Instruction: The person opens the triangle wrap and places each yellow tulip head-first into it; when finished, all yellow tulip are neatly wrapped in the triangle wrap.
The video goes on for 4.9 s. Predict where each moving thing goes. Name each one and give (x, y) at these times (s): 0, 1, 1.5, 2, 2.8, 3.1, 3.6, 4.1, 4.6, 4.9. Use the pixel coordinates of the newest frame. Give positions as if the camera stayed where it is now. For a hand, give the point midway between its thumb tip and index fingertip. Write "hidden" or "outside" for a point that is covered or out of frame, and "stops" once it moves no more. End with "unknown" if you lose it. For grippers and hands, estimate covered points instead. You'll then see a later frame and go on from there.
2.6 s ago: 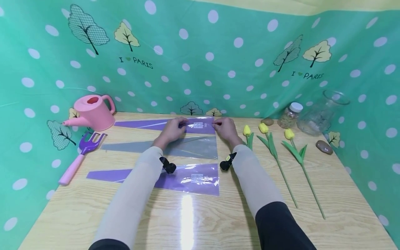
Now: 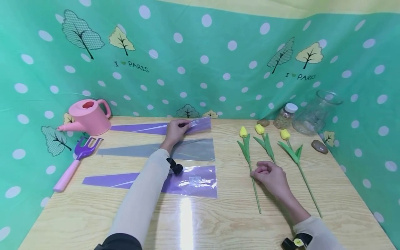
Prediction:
yellow tulip: (249, 162) (253, 143) (261, 114) (267, 107) (238, 119) (232, 121) (227, 122) (226, 123) (221, 128) (222, 128)
right hand: (253, 169) (254, 153) (253, 125) (254, 112) (227, 120) (221, 122) (217, 123) (214, 124) (228, 123) (244, 124)

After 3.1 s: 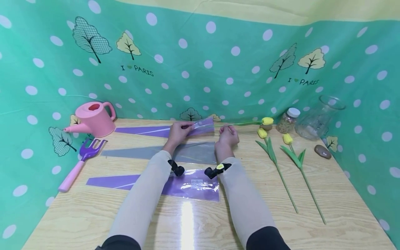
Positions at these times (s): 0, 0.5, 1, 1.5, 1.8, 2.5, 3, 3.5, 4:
yellow tulip: (234, 124) (230, 125) (228, 126) (224, 131) stops
right hand: (224, 126) (219, 126) (217, 127) (230, 127) (247, 127) (241, 126) (241, 126) unknown

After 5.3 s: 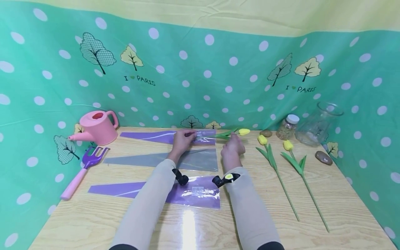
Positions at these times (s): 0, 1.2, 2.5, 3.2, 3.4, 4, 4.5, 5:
yellow tulip: (216, 138) (208, 138) (208, 140) (207, 139) (205, 139) (199, 138) (195, 138) (191, 137)
right hand: (231, 133) (223, 137) (240, 130) (234, 136) (232, 135) (220, 134) (215, 134) (211, 134)

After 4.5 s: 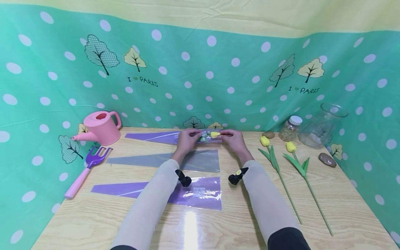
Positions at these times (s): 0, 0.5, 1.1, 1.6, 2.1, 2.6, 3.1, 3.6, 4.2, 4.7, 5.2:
yellow tulip: (197, 138) (193, 138) (188, 139) stops
left hand: (199, 133) (197, 132) (195, 132) (190, 139) (190, 157) (190, 159) (191, 159) (190, 159) (189, 156) stops
right hand: (217, 135) (213, 135) (222, 133) (229, 142) (216, 156) (213, 162) (213, 157) (212, 153) (219, 148) (259, 158) (286, 173)

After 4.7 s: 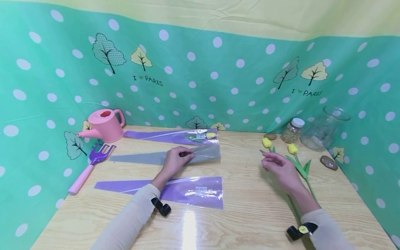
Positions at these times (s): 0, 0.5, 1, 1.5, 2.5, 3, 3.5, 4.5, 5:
yellow tulip: (274, 154) (274, 154) (281, 172) (279, 174) (273, 143) (277, 139) (258, 147) (237, 152) (230, 156)
right hand: (262, 159) (288, 174) (284, 181) (284, 181) (264, 150) (260, 143) (244, 149) (226, 153) (225, 153)

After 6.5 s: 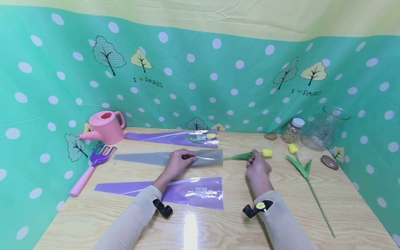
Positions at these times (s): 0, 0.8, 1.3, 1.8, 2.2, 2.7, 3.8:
yellow tulip: (232, 158) (233, 155) (223, 155) (210, 156) (205, 157) stops
right hand: (253, 152) (254, 150) (242, 150) (228, 153) (223, 154) (221, 154) (243, 147)

